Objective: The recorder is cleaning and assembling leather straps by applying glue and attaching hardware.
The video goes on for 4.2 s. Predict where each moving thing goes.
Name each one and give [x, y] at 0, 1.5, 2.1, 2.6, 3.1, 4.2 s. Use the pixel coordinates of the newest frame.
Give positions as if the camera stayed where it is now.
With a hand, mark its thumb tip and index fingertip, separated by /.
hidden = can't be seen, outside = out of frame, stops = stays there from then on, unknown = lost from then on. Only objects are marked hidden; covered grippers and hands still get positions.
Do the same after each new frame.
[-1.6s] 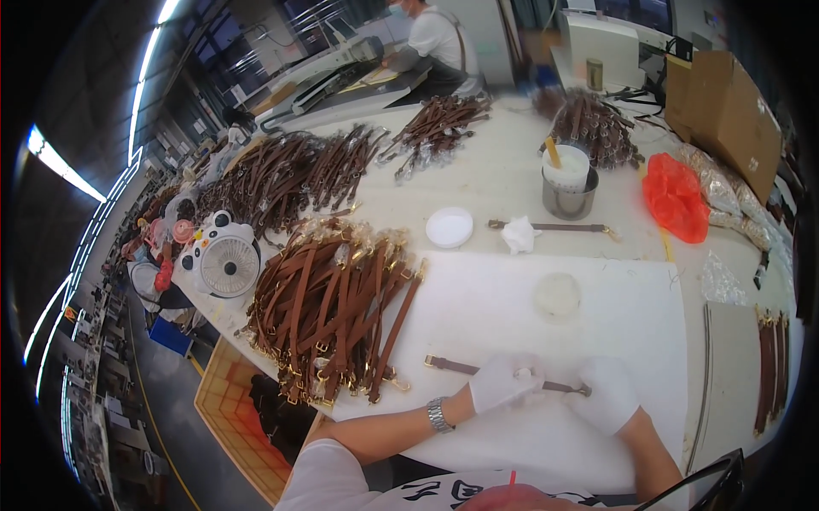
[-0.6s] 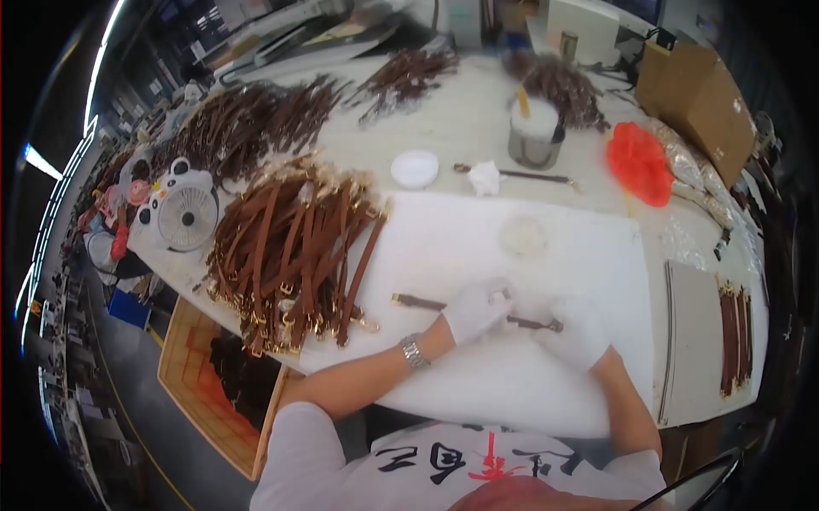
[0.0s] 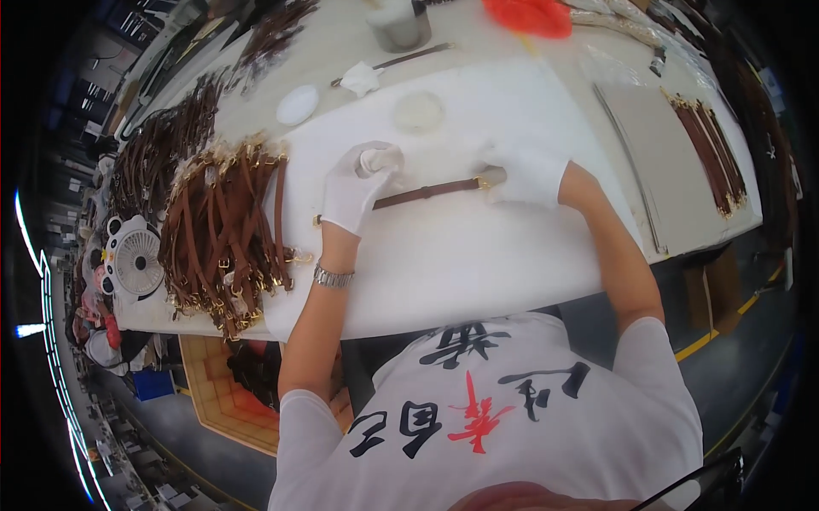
brown leather strap with gold hardware: [407, 197] [383, 204] [391, 195] [385, 198] [406, 194] [361, 206]
small white wiping cloth: [376, 161] [460, 176] [426, 172] [451, 172] [397, 168] [337, 201]
left hand: [396, 160]/[395, 149] [457, 170]/[455, 171] [426, 165]/[421, 171] [452, 170]/[443, 170] [400, 169]/[402, 169] [334, 199]/[337, 200]
right hand: [493, 194]/[486, 170] [470, 188]/[470, 173] [469, 184]/[470, 168] [478, 186]/[483, 169] [483, 186]/[491, 174] [424, 195]/[419, 180]

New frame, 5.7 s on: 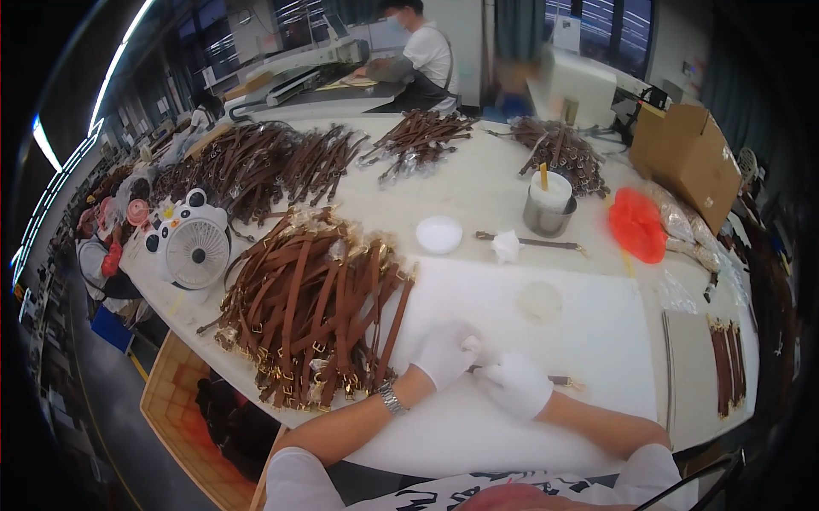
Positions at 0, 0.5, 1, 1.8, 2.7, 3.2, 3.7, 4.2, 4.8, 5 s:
brown leather strap with gold hardware: [514, 374] [521, 375] [529, 372] [491, 366] [513, 372] [513, 373] [490, 370] [488, 367] [498, 365] [498, 367]
small white wiping cloth: [472, 345] [480, 361] [474, 360] [460, 355] [472, 363] [518, 362] [428, 355] [443, 347] [452, 333] [460, 315]
left hand: [473, 343]/[476, 336] [484, 361]/[487, 354] [478, 362]/[480, 354] [470, 357]/[465, 349] [479, 359]/[476, 359] [513, 359]/[512, 360] [428, 344]/[427, 344] [433, 343]/[433, 344] [450, 330]/[447, 329] [468, 313]/[472, 308]
right hand: [487, 382]/[482, 376] [487, 387]/[489, 383] [484, 387]/[486, 382] [523, 384]/[516, 364] [548, 383]/[547, 376] [543, 381]/[548, 377] [548, 383]/[553, 380] [545, 379]/[549, 372] [544, 375]/[544, 369] [530, 369]/[531, 366]

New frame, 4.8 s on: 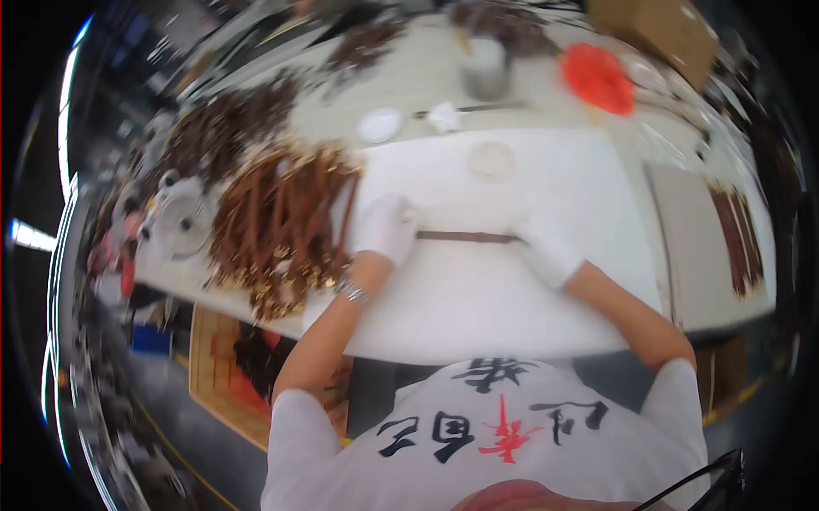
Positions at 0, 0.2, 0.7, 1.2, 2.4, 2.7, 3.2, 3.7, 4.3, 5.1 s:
brown leather strap with gold hardware: [450, 235] [451, 237] [513, 228] [721, 141] [715, 231] [711, 221] [713, 220] [720, 239] stops
small white wiping cloth: [409, 217] [408, 196] [386, 189] [393, 189] [402, 200] [398, 200] [401, 198] [427, 188] [455, 187] [438, 182]
left hand: [406, 214]/[405, 215] [416, 193]/[419, 187] [403, 182]/[401, 178] [409, 183]/[408, 180] [414, 189]/[411, 186] [414, 190]/[411, 188] [416, 190]/[413, 188] [439, 188]/[439, 186] [458, 179]/[452, 178] [443, 182]/[447, 178]
right hand: [514, 244]/[514, 237] [497, 239]/[498, 236] [542, 212]/[537, 220] [757, 155]/[751, 147] [721, 272]/[723, 268] [717, 256]/[720, 254] [712, 242]/[713, 235] [699, 212]/[699, 199] [306, 187]/[280, 187] [212, 82]/[221, 91]

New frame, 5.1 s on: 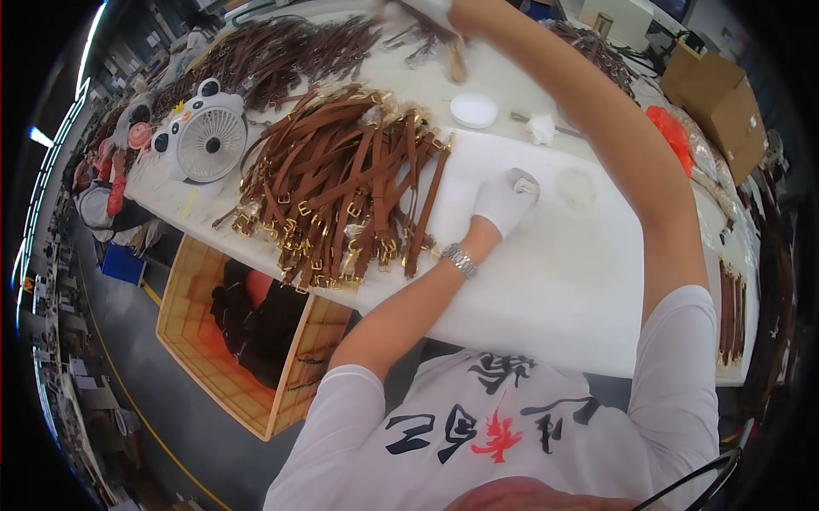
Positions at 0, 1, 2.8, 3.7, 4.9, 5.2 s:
brown leather strap with gold hardware: [435, 31] [533, 242] [543, 254] stops
small white wiping cloth: [525, 187] [430, 229] [549, 167] [550, 199] [571, 268] [571, 271]
left hand: [532, 188]/[533, 185] [453, 214]/[449, 202] [553, 166]/[551, 162] [557, 206]/[560, 199] [571, 264]/[566, 259] [563, 262]/[559, 260]
right hand: outside [592, 278]/[589, 259] [560, 204]/[579, 155] [577, 208]/[589, 174] [591, 282]/[589, 271] [592, 285]/[592, 283]

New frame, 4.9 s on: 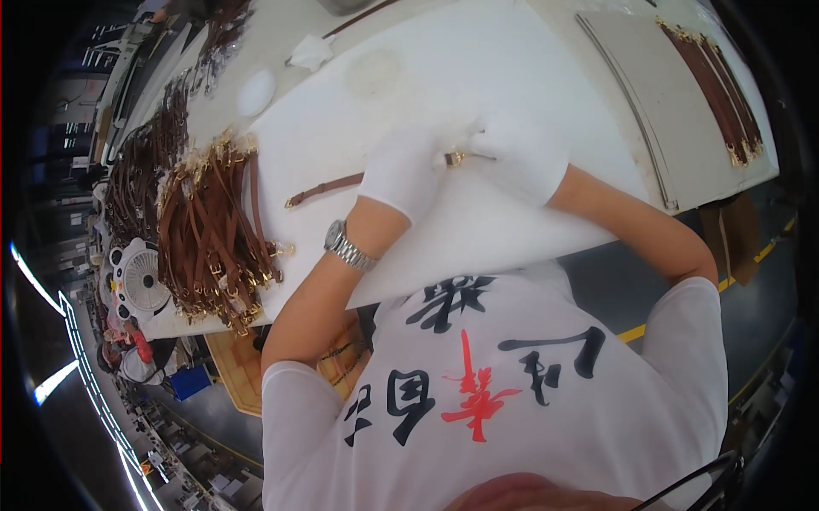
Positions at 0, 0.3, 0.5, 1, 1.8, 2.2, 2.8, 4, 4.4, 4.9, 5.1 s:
brown leather strap with gold hardware: [377, 176] [380, 175] [393, 170] [378, 173] [384, 168] [382, 170] [390, 166] [391, 159] [393, 159] [393, 166] [393, 166]
small white wiping cloth: [438, 160] [444, 161] [385, 168] [451, 162] [439, 156] [442, 159] [417, 165] [373, 162] [356, 131] [357, 72] [362, 73]
left hand: [433, 155]/[426, 154] [427, 158]/[421, 159] [391, 161]/[387, 162] [431, 154]/[427, 154] [426, 152]/[424, 155] [432, 152]/[431, 153] [410, 155]/[407, 158] [375, 150]/[371, 156] [360, 137]/[367, 139] [358, 74]/[356, 66] [359, 75]/[361, 69]
right hand: [471, 161]/[462, 149] [476, 162]/[480, 158] [480, 160]/[482, 155] [479, 160]/[482, 157] [478, 162]/[485, 159] [481, 162]/[489, 158] [486, 162]/[497, 160] [478, 156]/[491, 154] [483, 161]/[489, 146] [390, 99]/[381, 35] [383, 99]/[378, 38]

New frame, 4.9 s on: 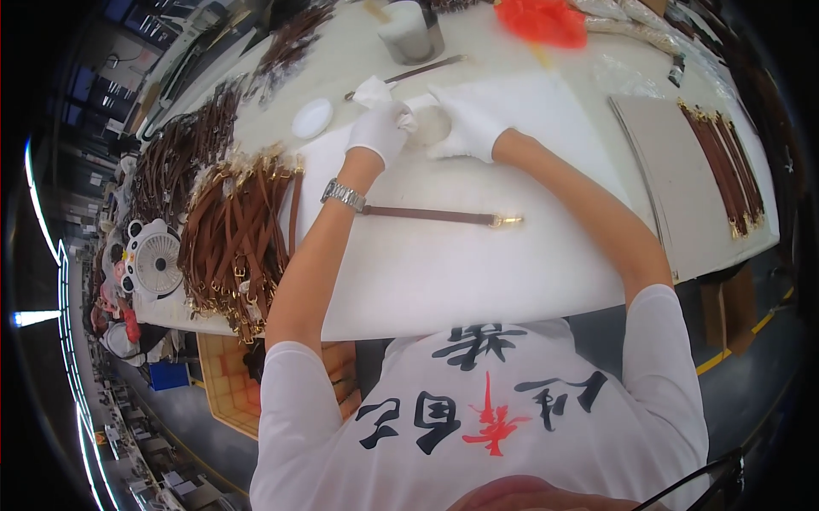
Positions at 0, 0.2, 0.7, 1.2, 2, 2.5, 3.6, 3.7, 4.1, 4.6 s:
small white wiping cloth: [404, 120] [408, 122] [391, 114] [446, 219] [432, 212] [488, 218] hidden hidden hidden [419, 216]
left hand: [405, 122]/[404, 114] [406, 124]/[408, 118] [394, 121]/[391, 114] [436, 216]/[437, 208] [425, 207]/[420, 207] [464, 214]/[461, 213] [477, 224]/[470, 225] [476, 227]/[471, 227] [477, 218]/[472, 219] [417, 209]/[410, 210]
right hand: [431, 152]/[432, 90] [424, 150]/[429, 92] [423, 150]/[429, 96] [488, 232]/[490, 213] [486, 227]/[491, 218] [498, 233]/[502, 223] [498, 227]/[501, 220] [497, 228]/[499, 220] [496, 230]/[503, 223] [497, 230]/[504, 226]

